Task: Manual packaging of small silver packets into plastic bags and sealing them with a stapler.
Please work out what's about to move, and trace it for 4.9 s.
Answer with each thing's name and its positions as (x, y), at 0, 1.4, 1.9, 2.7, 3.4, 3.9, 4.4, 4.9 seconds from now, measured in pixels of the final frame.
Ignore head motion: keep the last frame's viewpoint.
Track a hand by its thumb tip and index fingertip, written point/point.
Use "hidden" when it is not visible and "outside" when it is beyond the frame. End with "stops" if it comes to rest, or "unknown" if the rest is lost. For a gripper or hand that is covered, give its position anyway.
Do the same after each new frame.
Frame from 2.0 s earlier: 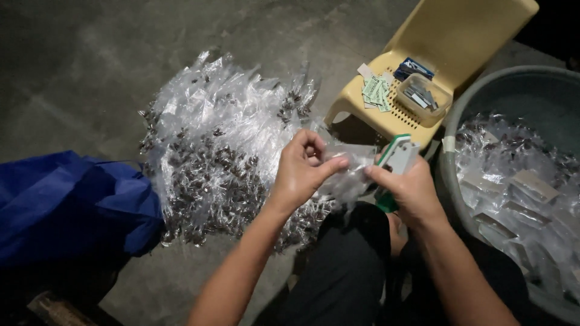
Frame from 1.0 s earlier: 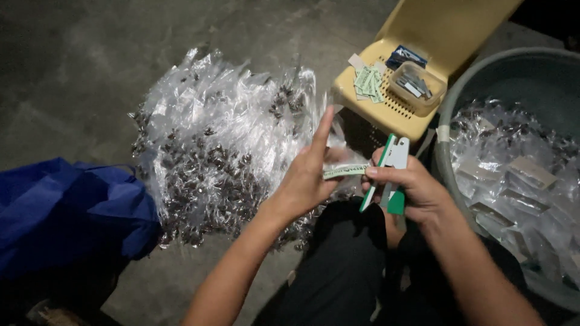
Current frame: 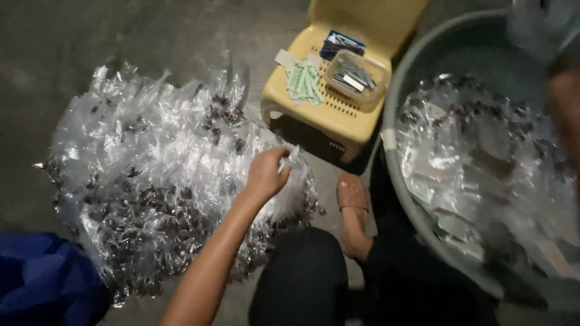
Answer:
green and white stapler: hidden (404, 178) (435, 180) (349, 186) (368, 208) (325, 179) (359, 178) (407, 167)
bundle of clear packets with header card: (539, 27) hidden hidden (437, 195) stops
green printed header card: hidden (352, 171) (398, 160) (274, 186) (287, 234) (279, 242) (296, 196) (336, 171)
clear plastic packet with dark contents: hidden hidden (271, 177) (244, 282) (270, 313) (274, 280) (297, 209) (333, 181)
left hand: (291, 165)/(291, 153) (291, 166)/(294, 157) (276, 180)/(279, 185) (270, 295)/(241, 268) (271, 259)/(275, 249) (295, 243)/(283, 236) (297, 210)/(289, 194) (234, 211)/(235, 206)
right hand: (505, 106)/(536, 68) (372, 176)/(386, 158) (422, 172)/(438, 159) (302, 200)/(319, 180) (338, 207)/(349, 180) (306, 159)/(308, 170) (325, 192)/(334, 178) (370, 173)/(383, 164)

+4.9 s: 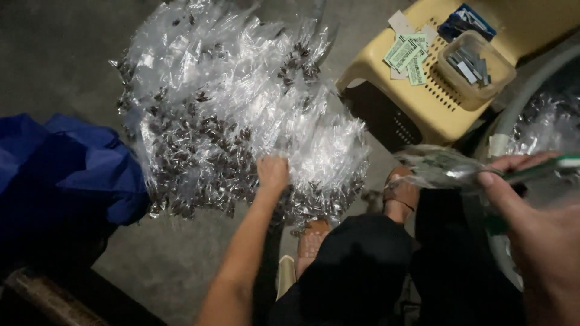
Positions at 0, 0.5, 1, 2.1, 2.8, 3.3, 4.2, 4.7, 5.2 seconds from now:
green and white stapler: (539, 181) (490, 194) (540, 213) (561, 231) (466, 153) (533, 169) (509, 184) (422, 187) (457, 219)
green printed header card: (440, 161) (407, 185) (436, 198) (430, 219) (376, 211) (449, 154) (425, 167) (353, 165) (361, 205)
clear plastic packet with dark contents: (430, 170) (392, 201) (413, 209) hidden hidden hidden hidden hidden hidden
clear plastic packet with dark contents: hidden (291, 146) (364, 121) (386, 244) (374, 245) (426, 169) (410, 186) hidden hidden
clear plastic packet with dark contents: hidden hidden hidden hidden hidden hidden (301, 135) (344, 112) (354, 237)
left hand: (281, 168)/(283, 163) (295, 139)/(289, 144) (354, 134)/(357, 122) (399, 239)/(417, 237) (395, 210)/(394, 202) (417, 158)/(433, 138) (306, 137)/(292, 138) (314, 158)/(309, 158) (362, 218)/(385, 192)
right hand: (483, 174)/(506, 170) (441, 191)/(459, 183) (479, 202)/(495, 197) (454, 211)/(508, 205) (458, 106)/(447, 133) (467, 169)/(488, 152) (454, 183)/(477, 171) (375, 186)/(401, 179) (389, 214)/(423, 196)

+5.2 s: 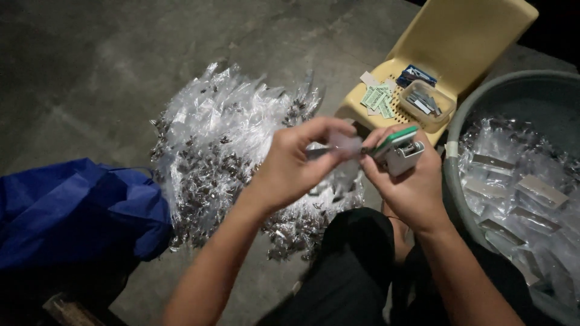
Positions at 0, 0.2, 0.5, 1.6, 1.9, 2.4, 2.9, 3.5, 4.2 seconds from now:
green and white stapler: (399, 149) (400, 148) (398, 153) (392, 144) (384, 140) (407, 172) (390, 173) (402, 168) (391, 172)
green printed header card: (344, 148) (351, 149) (349, 150) (352, 172) (356, 170) (357, 160) (352, 162) (356, 164) (357, 169)
clear plastic packet with dark contents: (343, 163) (344, 179) (339, 180) (351, 195) (355, 196) (353, 191) hidden hidden hidden
left hand: (346, 153)/(354, 129) (348, 160)/(354, 156) (338, 167)/(345, 149) (349, 178)/(342, 171) (359, 181)/(350, 173) (347, 165)/(327, 156) (369, 188)/(332, 143) (353, 175)/(347, 155) (349, 169)/(350, 144)
right hand: (363, 158)/(378, 139) (358, 158)/(375, 144) (360, 159)/(377, 149) (390, 115)/(387, 137) (373, 119)/(375, 136) (375, 177)/(390, 167) (367, 176)/(380, 167) (381, 178)/(389, 170) (376, 183)/(388, 173)

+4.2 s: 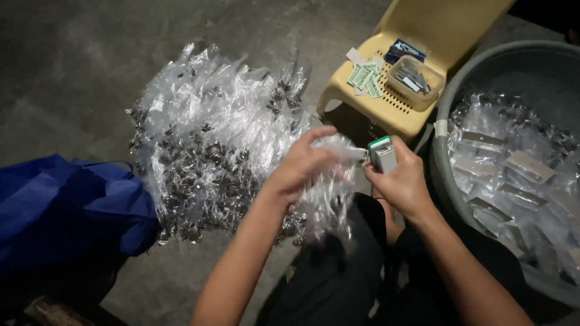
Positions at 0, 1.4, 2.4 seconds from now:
green and white stapler: (382, 155) hidden (507, 184)
green printed header card: (346, 152) hidden (477, 158)
left hand: (337, 154)/(337, 127) (348, 166)/(350, 161) (371, 93)/(360, 80)
right hand: (366, 167)/(378, 155) outside (500, 193)/(514, 181)

